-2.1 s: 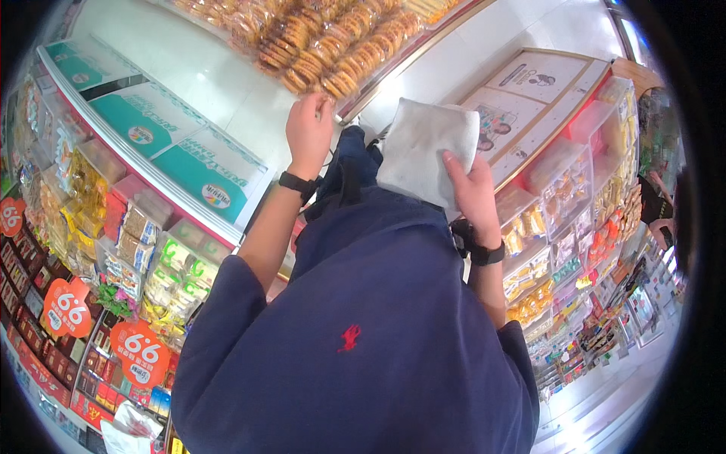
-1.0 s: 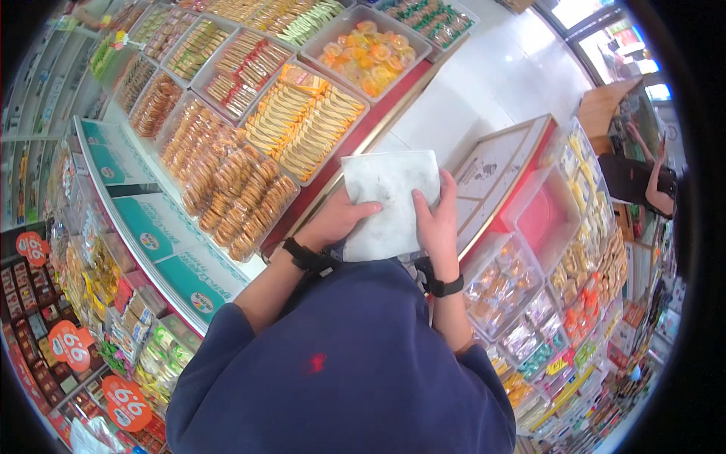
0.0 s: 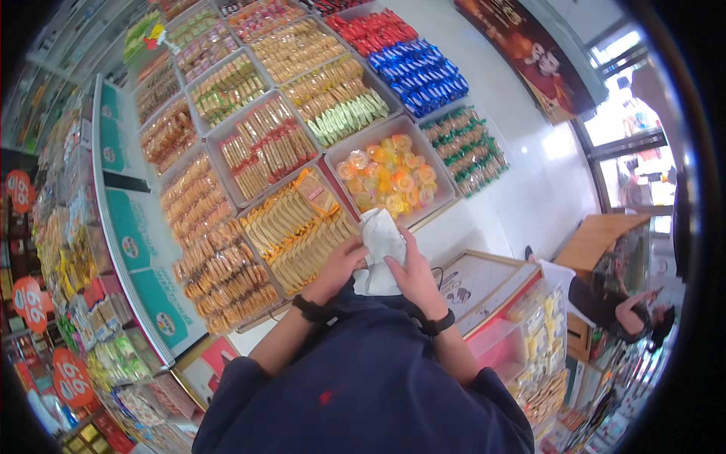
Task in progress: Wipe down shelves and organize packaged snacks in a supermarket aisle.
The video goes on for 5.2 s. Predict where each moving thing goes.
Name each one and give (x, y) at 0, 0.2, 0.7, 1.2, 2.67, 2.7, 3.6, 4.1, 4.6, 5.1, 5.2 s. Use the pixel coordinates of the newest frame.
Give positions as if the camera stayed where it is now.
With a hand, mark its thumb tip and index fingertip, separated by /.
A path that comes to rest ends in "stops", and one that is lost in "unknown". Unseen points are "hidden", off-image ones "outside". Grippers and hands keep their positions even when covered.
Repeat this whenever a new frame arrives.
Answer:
light gray cleaning cloth: (381, 250) (386, 225) (404, 211) (385, 230) (433, 215) (433, 213) (425, 170) (431, 175) (431, 175) (434, 168) (423, 181)
orange jelly cup: hidden hidden hidden hidden (372, 173) (371, 173) (386, 197) (417, 191) (407, 190) (409, 199) (406, 201)
left hand: (367, 247)/(374, 238) (348, 235)/(351, 230) (373, 243)/(361, 232) (375, 254)/(358, 235) (391, 177)/(382, 171) (391, 177)/(384, 173) (368, 206)/(375, 184) (426, 201)/(407, 175) (425, 200)/(402, 180) (397, 204)/(406, 180) (411, 207)/(402, 182)
right hand: (389, 257)/(403, 225) (394, 230)/(400, 202) (425, 215)/(414, 205) (407, 231)/(395, 222) (445, 215)/(440, 205) (444, 214)/(439, 204) (437, 176)/(427, 167) (436, 189)/(422, 177) (441, 186)/(426, 173) (445, 175)/(432, 163) (434, 187)/(421, 174)

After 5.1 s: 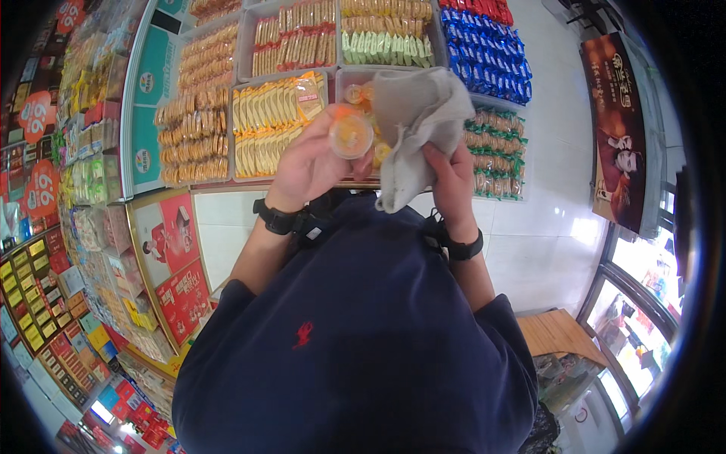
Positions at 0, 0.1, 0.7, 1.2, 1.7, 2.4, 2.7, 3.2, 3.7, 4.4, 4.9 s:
light gray cleaning cloth: (416, 128) (396, 134) (389, 139) (399, 153) (377, 145) (356, 151) (362, 150) (424, 136) (399, 127) (345, 141) (341, 150)
small blue snack packet: hidden hidden hidden hidden hidden (484, 76) (491, 80) (479, 134) (444, 134) (483, 75) hidden
left hand: (332, 131)/(360, 114) (363, 150)/(370, 121) (369, 138)/(371, 117) (395, 135)/(398, 122) (382, 134)/(385, 129) (355, 134)/(358, 129) (364, 132)/(368, 126) (437, 125)/(440, 109) (405, 123)/(400, 109) (347, 130)/(345, 118) (340, 138)/(340, 128)
right hand: (423, 143)/(419, 124) (403, 147)/(400, 126) (399, 153)/(395, 134) (410, 153)/(412, 140) (474, 83)/(483, 72) (475, 88)/(475, 68) (483, 87)/(499, 70) (459, 150)/(504, 110) (441, 150)/(455, 112) (473, 81)/(475, 62) (459, 88)/(470, 63)

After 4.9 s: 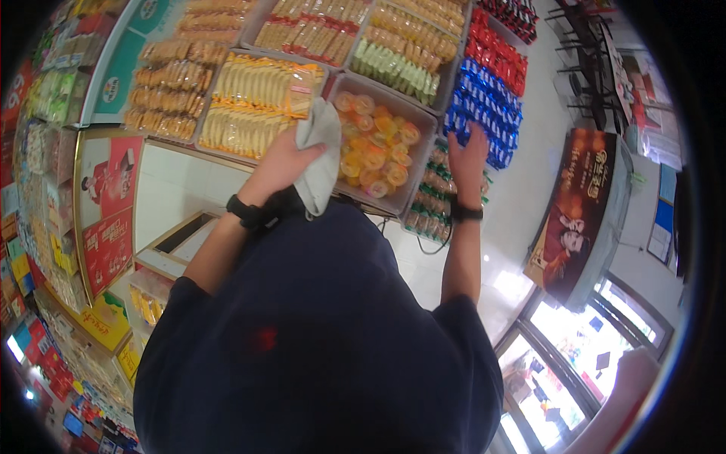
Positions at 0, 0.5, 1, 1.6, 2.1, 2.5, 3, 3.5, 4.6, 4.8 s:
light gray cleaning cloth: (318, 155) (320, 183) (220, 180) (127, 246) (110, 256) (69, 228) (56, 204) (43, 195) (63, 210) (66, 222)
left hand: (322, 144)/(324, 133) (264, 203)/(260, 203) (231, 226)/(233, 222) (134, 260)/(133, 244) (114, 262)/(115, 255) (72, 231)/(75, 232) (55, 222)/(58, 221) (44, 204)/(45, 201) (63, 229)/(70, 228) (68, 243)/(75, 244)
right hand: (449, 134)/(469, 117) (323, 195)/(327, 180) (221, 187)/(229, 173) (123, 251)/(124, 238) (106, 257)/(102, 243) (63, 223)/(67, 221) (52, 189)/(60, 185) (46, 196)/(55, 194) (68, 201)/(61, 195) (72, 217)/(64, 214)

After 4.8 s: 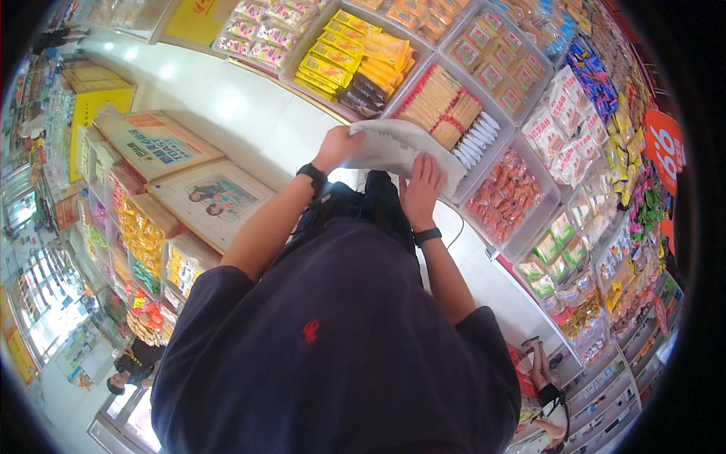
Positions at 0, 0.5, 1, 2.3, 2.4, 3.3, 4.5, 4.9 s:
light gray cleaning cloth: (405, 150) (350, 120) (262, 108) (115, 67) (113, 67) (88, 72) (108, 12) (120, 12)
left hand: (365, 131)/(357, 136) (307, 100)/(300, 107) (230, 99)/(239, 105) (112, 72)/(111, 65) (109, 74)/(108, 67) (90, 72)/(89, 72) (106, 25)/(111, 26) (113, 25)/(117, 24)
right hand: (403, 175)/(421, 152) (358, 154)/(354, 123) (290, 133)/(291, 118) (120, 61)/(116, 60) (120, 57)/(114, 59) (89, 69)/(88, 67) outside (123, 5)/outside

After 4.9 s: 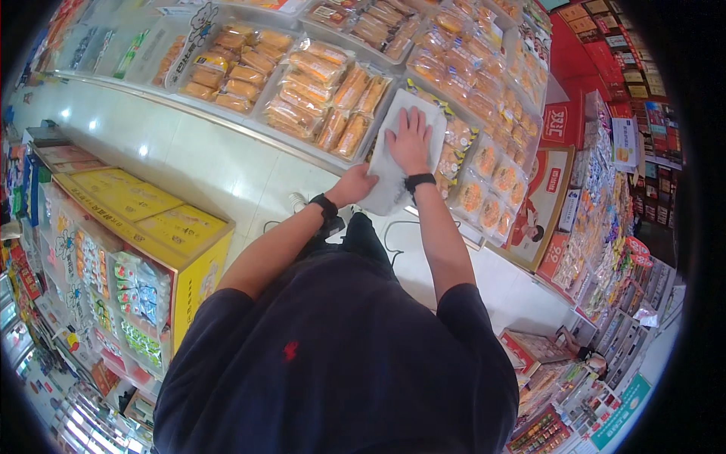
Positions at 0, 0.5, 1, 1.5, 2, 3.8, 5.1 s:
light gray cleaning cloth: (399, 153) (322, 178) (198, 216) (142, 190) (105, 173) (85, 76) (64, 73)
left hand: (376, 175)/(375, 171) (288, 180)/(302, 169) (178, 212)/(186, 200) (132, 208)/(137, 210) (99, 184)/(105, 186) (79, 71)/(80, 73) (57, 75)/(57, 78)
right hand: (388, 129)/(404, 107) (326, 167)/(329, 131) (222, 194)/(216, 190) (135, 169)/(133, 167) (108, 158)/(108, 155) (88, 84)/(87, 67) (63, 79)/(62, 68)

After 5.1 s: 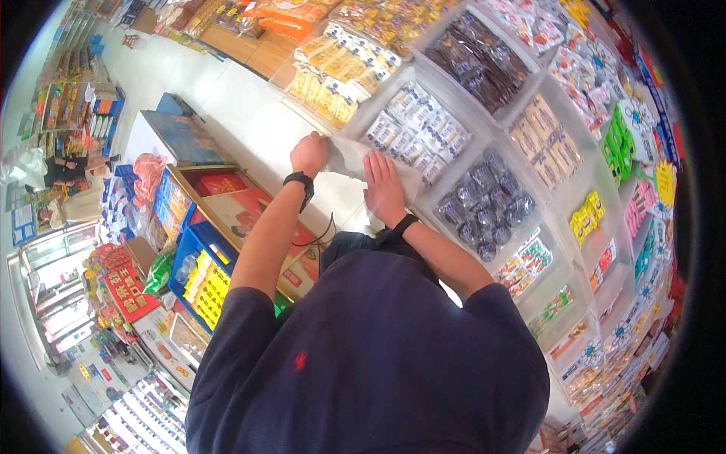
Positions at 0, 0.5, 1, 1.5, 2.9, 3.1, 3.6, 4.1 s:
light gray cleaning cloth: (363, 163) (329, 126) (293, 101) (243, 87) (246, 55) (228, 48) (222, 43) (257, 59)
left hand: (322, 137)/(317, 140) (298, 97)/(297, 98) (264, 86)/(263, 87) (221, 77)/(224, 80) (243, 54)/(242, 43) (230, 44)/(227, 34) (222, 40)/(218, 33) (255, 59)/(256, 47)
right hand: (369, 184)/(368, 154) (335, 148)/(333, 118) (296, 120)/(293, 91) (259, 96)/(253, 73) (243, 70)/(256, 51) (225, 60)/(236, 42) (222, 54)/(227, 36) (260, 73)/(267, 53)

